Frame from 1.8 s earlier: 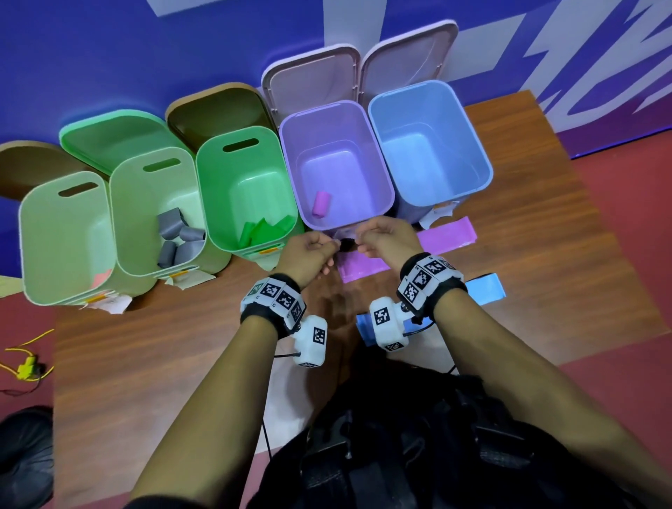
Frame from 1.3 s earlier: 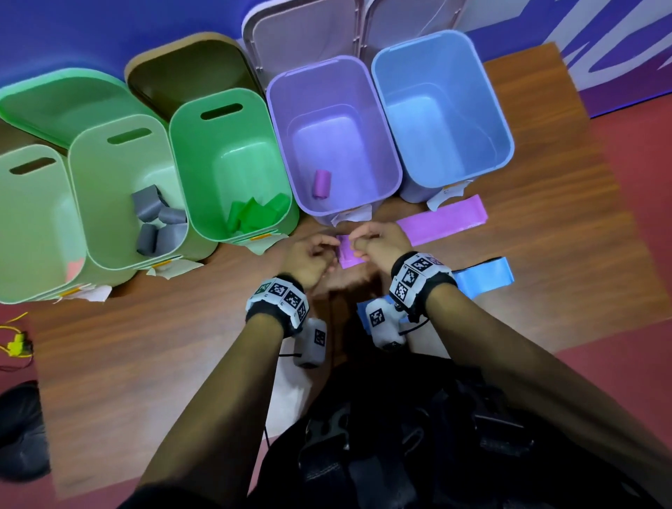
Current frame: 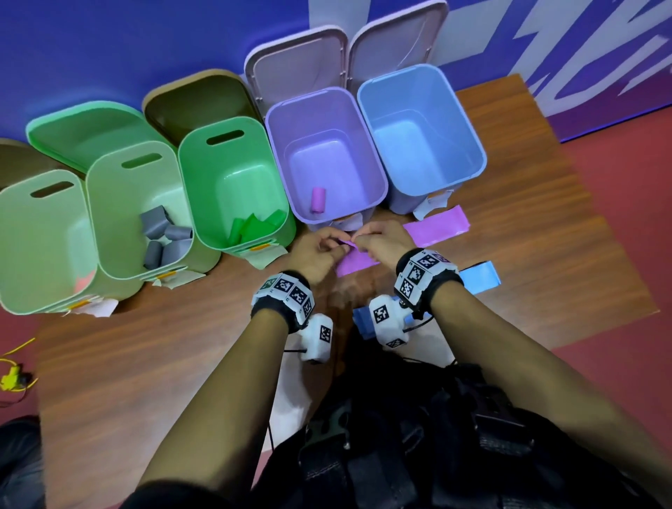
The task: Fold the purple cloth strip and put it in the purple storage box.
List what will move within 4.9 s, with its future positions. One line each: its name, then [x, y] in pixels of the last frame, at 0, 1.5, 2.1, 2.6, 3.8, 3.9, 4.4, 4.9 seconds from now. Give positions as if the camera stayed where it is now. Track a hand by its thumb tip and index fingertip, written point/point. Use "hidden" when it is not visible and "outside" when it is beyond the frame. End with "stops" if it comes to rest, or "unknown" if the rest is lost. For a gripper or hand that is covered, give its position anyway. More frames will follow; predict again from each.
purple cloth strip: [359, 253] [325, 215] [332, 221] [337, 232] [339, 225] [340, 224] [350, 216] [354, 213]
left hand: [348, 249]/[352, 241] [314, 183]/[315, 168] [324, 203]/[322, 180] [320, 198]/[324, 196] [327, 201]/[328, 193] [326, 197]/[330, 193] [337, 194]/[337, 184] [344, 199]/[338, 173]
right hand: [360, 244]/[357, 245] [336, 176]/[329, 163] [338, 189]/[334, 183] [340, 196]/[335, 186] [346, 197]/[342, 178] [346, 197]/[342, 180] [355, 182]/[352, 177] [357, 182]/[353, 175]

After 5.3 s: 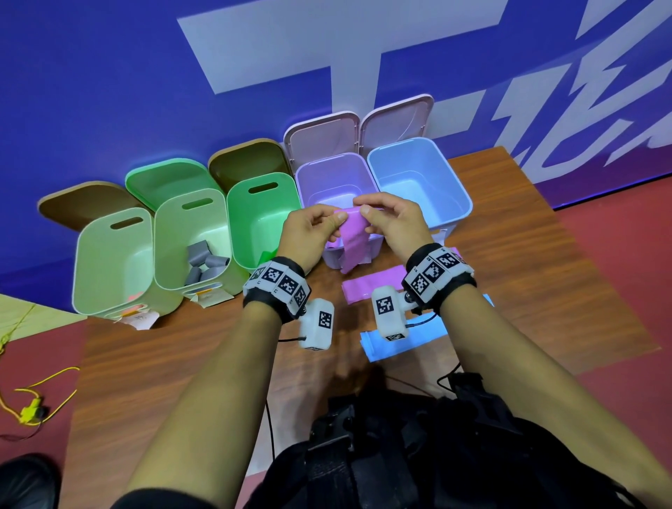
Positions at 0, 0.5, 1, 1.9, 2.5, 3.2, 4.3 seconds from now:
purple cloth strip: [353, 233] [351, 236] [352, 235] [357, 231] [361, 226] stops
left hand: [341, 215]/[344, 218] [341, 214]/[343, 214] [341, 206]/[343, 225] [347, 213]/[348, 211] [343, 211]/[348, 203] [350, 214]/[349, 203] [353, 218]/[354, 203]
right hand: [365, 210]/[357, 202] [361, 214]/[358, 208] [363, 215]/[358, 209] [361, 213]/[361, 209] [358, 213]/[360, 203] [362, 202]/[368, 212] [358, 207]/[368, 210]

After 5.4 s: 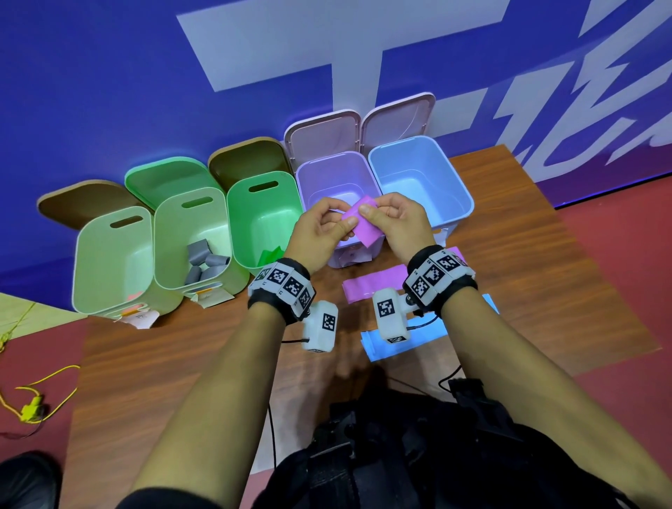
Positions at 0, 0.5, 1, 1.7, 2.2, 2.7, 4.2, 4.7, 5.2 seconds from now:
purple cloth strip: [363, 219] [359, 214] [356, 209] [356, 213] [356, 222] [349, 234] [341, 193] stops
purple cloth strip: [394, 277] [394, 277] [394, 277] [394, 277] [394, 277] [394, 277] [394, 277] [406, 272] [406, 271]
left hand: [352, 219]/[349, 213] [354, 219]/[352, 206] [341, 208]/[348, 212] [345, 204]/[350, 208] [347, 211]/[351, 215] [339, 238]/[341, 225] [345, 277]/[349, 277] [344, 294]/[353, 287] [349, 292]/[355, 285]
right hand: [363, 209]/[368, 209] [361, 211]/[366, 204] [360, 210]/[362, 200] [362, 197]/[360, 205] [359, 209]/[356, 215] [359, 230]/[356, 219] [365, 268]/[362, 267] [357, 292]/[355, 288] [353, 293]/[355, 289]

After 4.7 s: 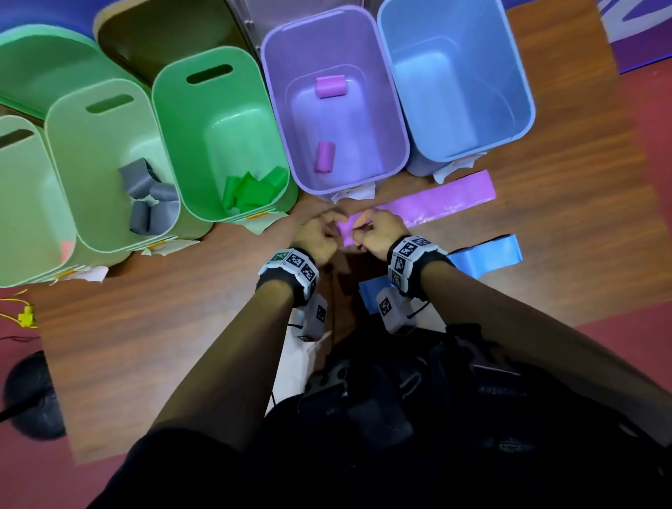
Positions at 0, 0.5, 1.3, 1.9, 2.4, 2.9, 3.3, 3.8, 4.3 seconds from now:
purple cloth strip: [418, 209] [418, 207] [390, 241] [359, 232] [358, 234] [350, 246] [348, 228] [351, 237] [366, 233]
left hand: [339, 240]/[350, 228] [345, 237]/[353, 228] [381, 200]/[381, 195] [338, 153]/[338, 148] [335, 166]/[344, 158] [345, 163]/[345, 151] [340, 166]/[339, 153] [340, 162]/[342, 152] [342, 164]/[346, 164]
right hand: [355, 235]/[352, 231] [350, 237]/[352, 231] [396, 185]/[408, 205] [360, 133]/[364, 160] [366, 155]/[359, 163] [369, 159]/[365, 156] [360, 163]/[357, 148] [364, 161]/[361, 144] [360, 166]/[362, 153]

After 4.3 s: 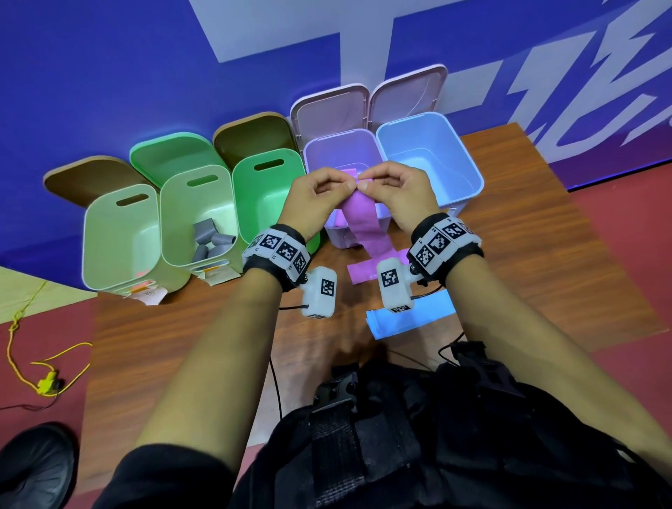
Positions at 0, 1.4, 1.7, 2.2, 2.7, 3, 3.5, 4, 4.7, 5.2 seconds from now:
right hand: [361, 188]/[362, 181] [369, 187]/[368, 179] [370, 181]/[369, 174] [368, 187]/[369, 181] [371, 187]/[371, 184] [373, 186]/[373, 179] [372, 190]/[371, 181] [370, 194]/[369, 185] stops

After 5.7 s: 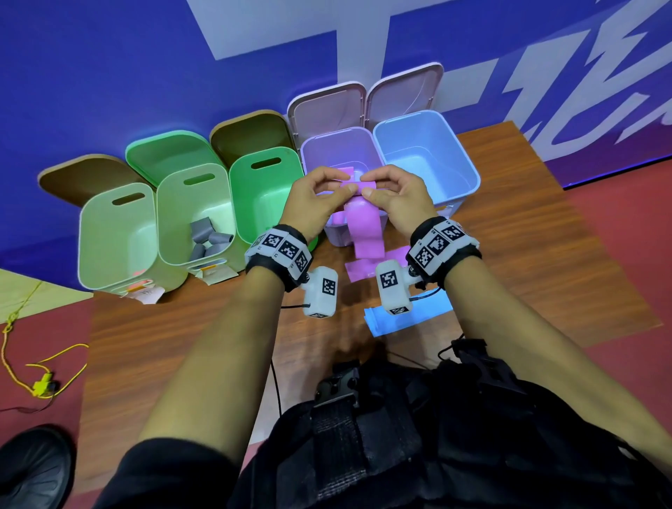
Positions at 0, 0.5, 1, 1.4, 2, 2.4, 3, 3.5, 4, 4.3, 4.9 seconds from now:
purple cloth strip: [363, 218] [360, 216] [359, 216] [357, 214] [360, 211] [361, 208] [362, 198] [359, 199] [357, 195] [358, 191] [364, 191]

